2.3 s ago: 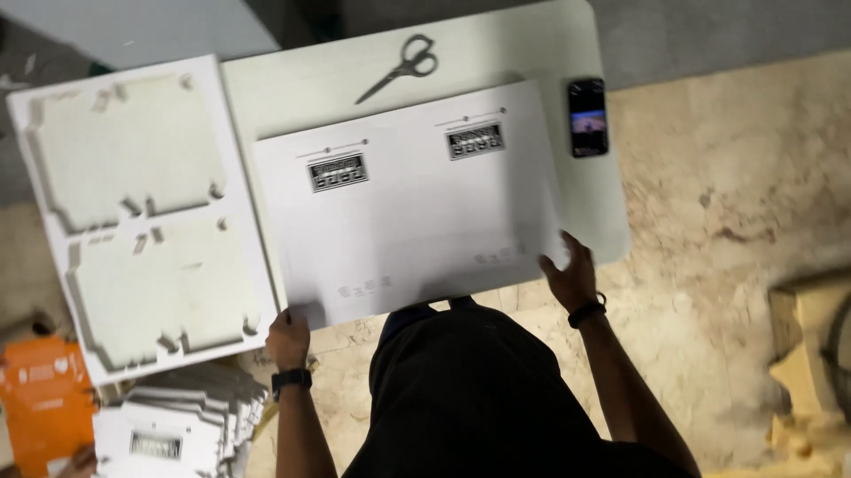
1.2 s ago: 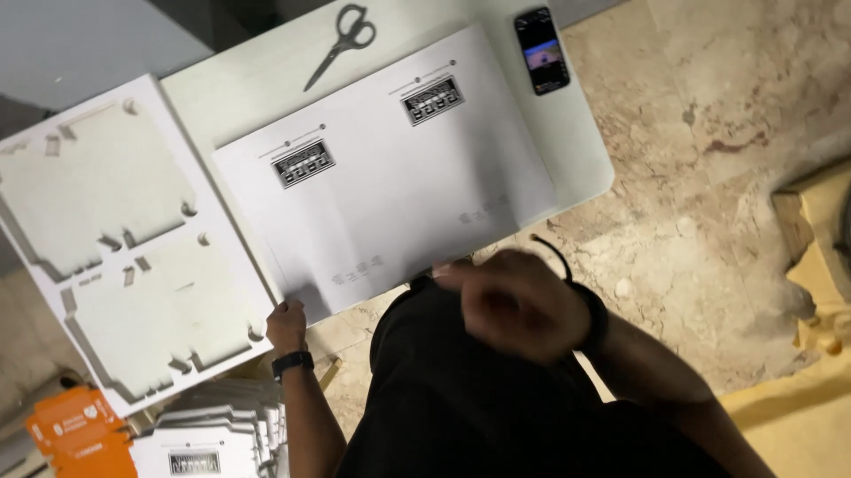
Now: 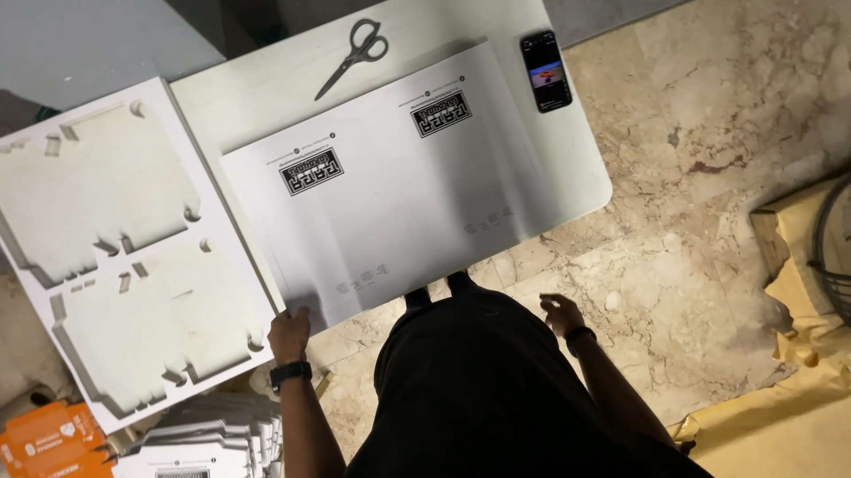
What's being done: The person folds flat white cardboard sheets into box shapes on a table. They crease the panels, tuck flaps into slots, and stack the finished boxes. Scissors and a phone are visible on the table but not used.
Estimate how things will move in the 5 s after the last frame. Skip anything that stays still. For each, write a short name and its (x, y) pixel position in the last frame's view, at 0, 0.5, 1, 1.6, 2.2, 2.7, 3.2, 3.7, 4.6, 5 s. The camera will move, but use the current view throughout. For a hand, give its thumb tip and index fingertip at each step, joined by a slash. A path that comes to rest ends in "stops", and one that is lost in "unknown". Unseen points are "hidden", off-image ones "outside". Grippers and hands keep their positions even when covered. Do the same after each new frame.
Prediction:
batch of white printed die-cut cardboard sheets: (392, 186) (394, 191) (389, 189) (382, 195) (390, 201) (409, 210) (408, 212) (423, 236) stops
left hand: (305, 309)/(294, 312) (308, 313)/(296, 315) (297, 318)/(293, 314) (296, 297)/(287, 295) (319, 328)/(325, 339) (364, 350)/(341, 367) (393, 335)/(376, 360) (470, 276)/(463, 289) (464, 276)/(466, 295) (472, 277)/(472, 296)
right hand: (540, 302)/(539, 298) (543, 321)/(543, 318) (543, 314)/(542, 308) (547, 316)/(547, 312) (564, 242)/(569, 231) (563, 208)/(570, 198) (568, 225)/(571, 218) (545, 235)/(546, 231) (481, 275)/(442, 230) (481, 269)/(440, 229)

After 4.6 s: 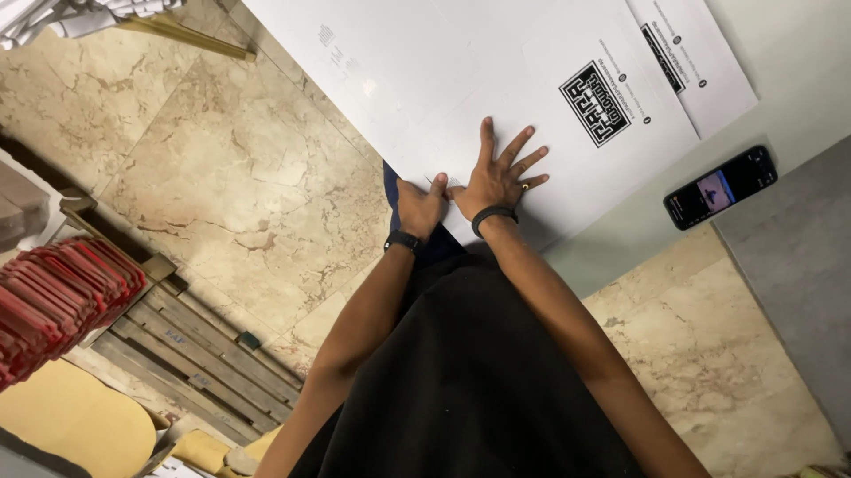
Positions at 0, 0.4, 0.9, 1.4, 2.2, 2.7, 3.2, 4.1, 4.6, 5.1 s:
batch of white printed die-cut cardboard sheets: (472, 93) (471, 93) (476, 86) (472, 65) (499, 66) (500, 59) (499, 59) (488, 57) (502, 61) (507, 57)
left hand: (442, 169)/(417, 180) (444, 179)/(420, 188) (447, 166)/(423, 172) (502, 237)/(528, 212) (487, 240)/(567, 213) (496, 212)/(569, 217) (494, 235)/(568, 215) (522, 224)/(578, 193) (560, 224)/(628, 142) (659, 160)/(668, 54)
right hand: (448, 190)/(490, 121) (455, 187)/(491, 118) (461, 184)/(495, 123) (506, 268)/(483, 256) (500, 268)/(483, 258) (517, 256)/(492, 257) (508, 236)/(478, 251) (537, 241)/(531, 246) (585, 200)/(574, 214) (650, 160)/(628, 164)

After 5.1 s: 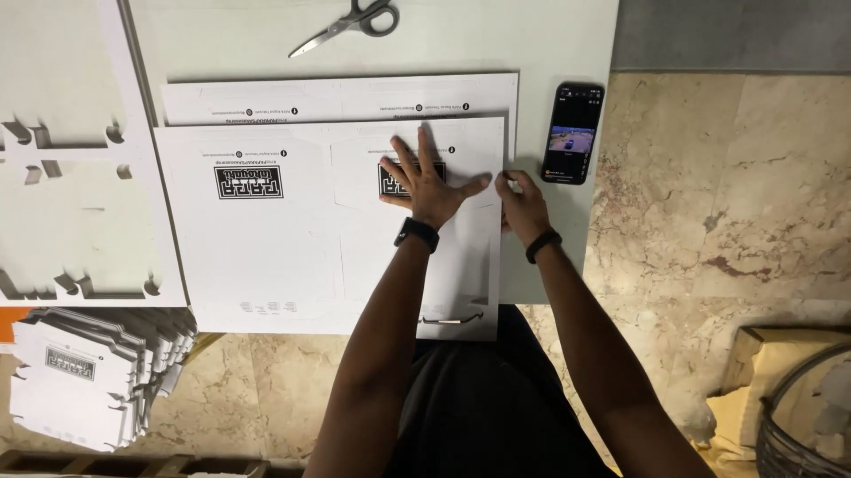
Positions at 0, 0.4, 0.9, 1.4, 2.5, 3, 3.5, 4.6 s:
left hand: (489, 183)/(420, 127) (484, 193)/(427, 127) (482, 168)/(418, 127) (478, 160)/(420, 127) (476, 160)/(420, 124) (477, 181)/(426, 132) (487, 223)/(424, 160) (480, 224)/(418, 163)
right hand: (498, 174)/(499, 179) (493, 181)/(503, 184) (483, 140)/(498, 152) (473, 122)/(486, 121) (435, 214)/(430, 196) (490, 212)/(503, 189) (493, 218)/(503, 216) (491, 230)/(502, 226)

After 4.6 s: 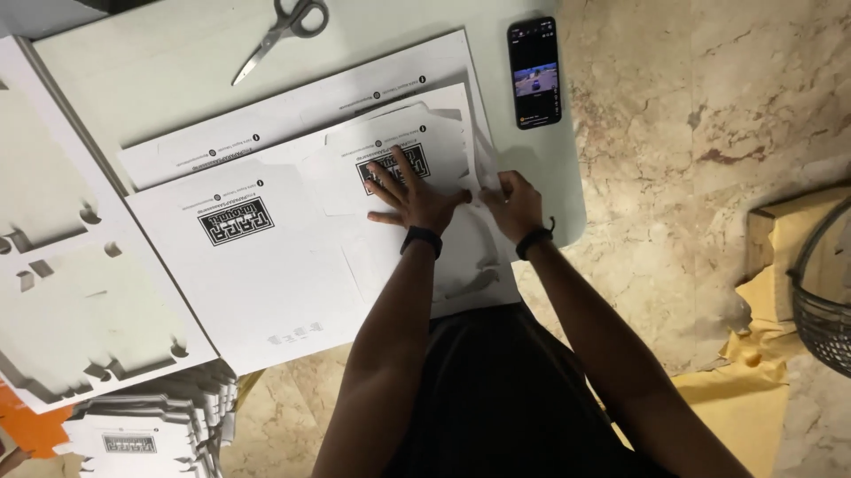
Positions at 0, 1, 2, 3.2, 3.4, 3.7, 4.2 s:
left hand: (472, 189)/(392, 148) (470, 216)/(421, 151) (455, 213)/(424, 151) (479, 235)/(444, 222) (456, 245)/(441, 226) (484, 224)/(462, 210) (498, 207)/(462, 188)
right hand: (484, 191)/(494, 184) (470, 193)/(482, 200) (452, 218)/(465, 206) (465, 201)/(459, 201) (483, 192)/(477, 187) (483, 188)/(477, 170) (490, 191)/(493, 162)

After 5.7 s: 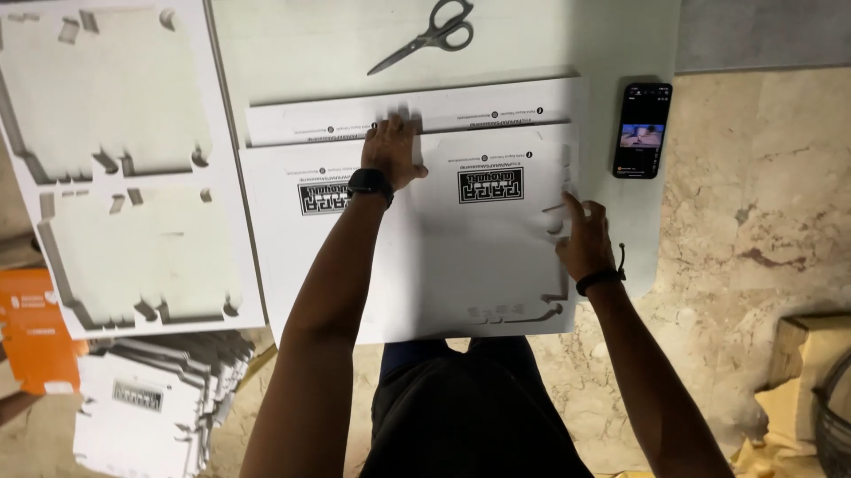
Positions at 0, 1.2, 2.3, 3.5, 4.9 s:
batch of white printed die-cut cardboard sheets: (412, 236) (404, 230) (391, 223) (412, 226) (397, 235)
left hand: (428, 177)/(417, 118) (414, 165)/(406, 165) (402, 182)/(394, 176) (284, 243)/(257, 227) (263, 227)/(262, 242)
right hand: (566, 242)/(567, 196) (417, 173)/(425, 192) (420, 195)/(426, 201) (456, 240)/(463, 257) (421, 234)/(430, 248)

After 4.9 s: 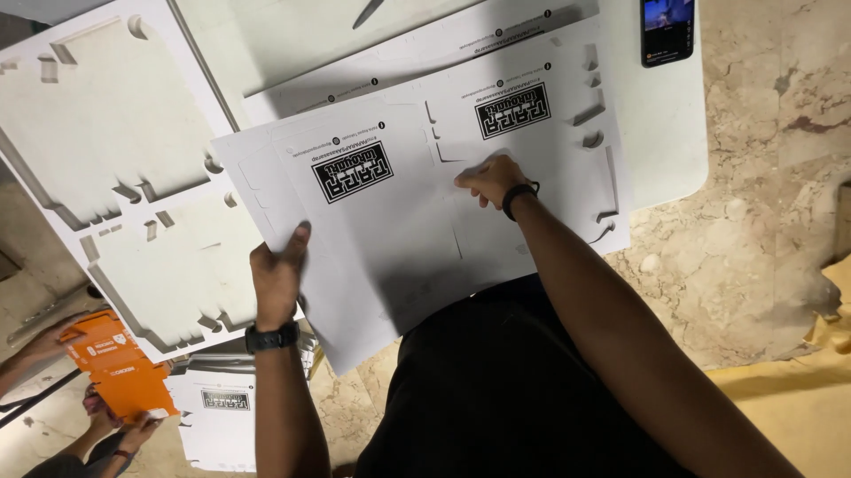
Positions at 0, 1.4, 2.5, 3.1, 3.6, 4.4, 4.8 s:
batch of white printed die-cut cardboard sheets: (436, 186) (461, 197) (440, 188) (448, 203) (452, 211) (461, 198) (453, 201)
left hand: (304, 210)/(307, 227) (385, 286)/(382, 319) (453, 300)/(451, 306) (454, 295)/(448, 289) (462, 301)/(445, 298) (517, 242)/(507, 261) (521, 262)/(522, 266)
right hand: (459, 180)/(471, 193) (478, 202)/(486, 211) (460, 184)/(468, 195) (490, 251)/(513, 256) (486, 252)/(503, 254) (537, 261)/(557, 261) (529, 259)/(550, 254)

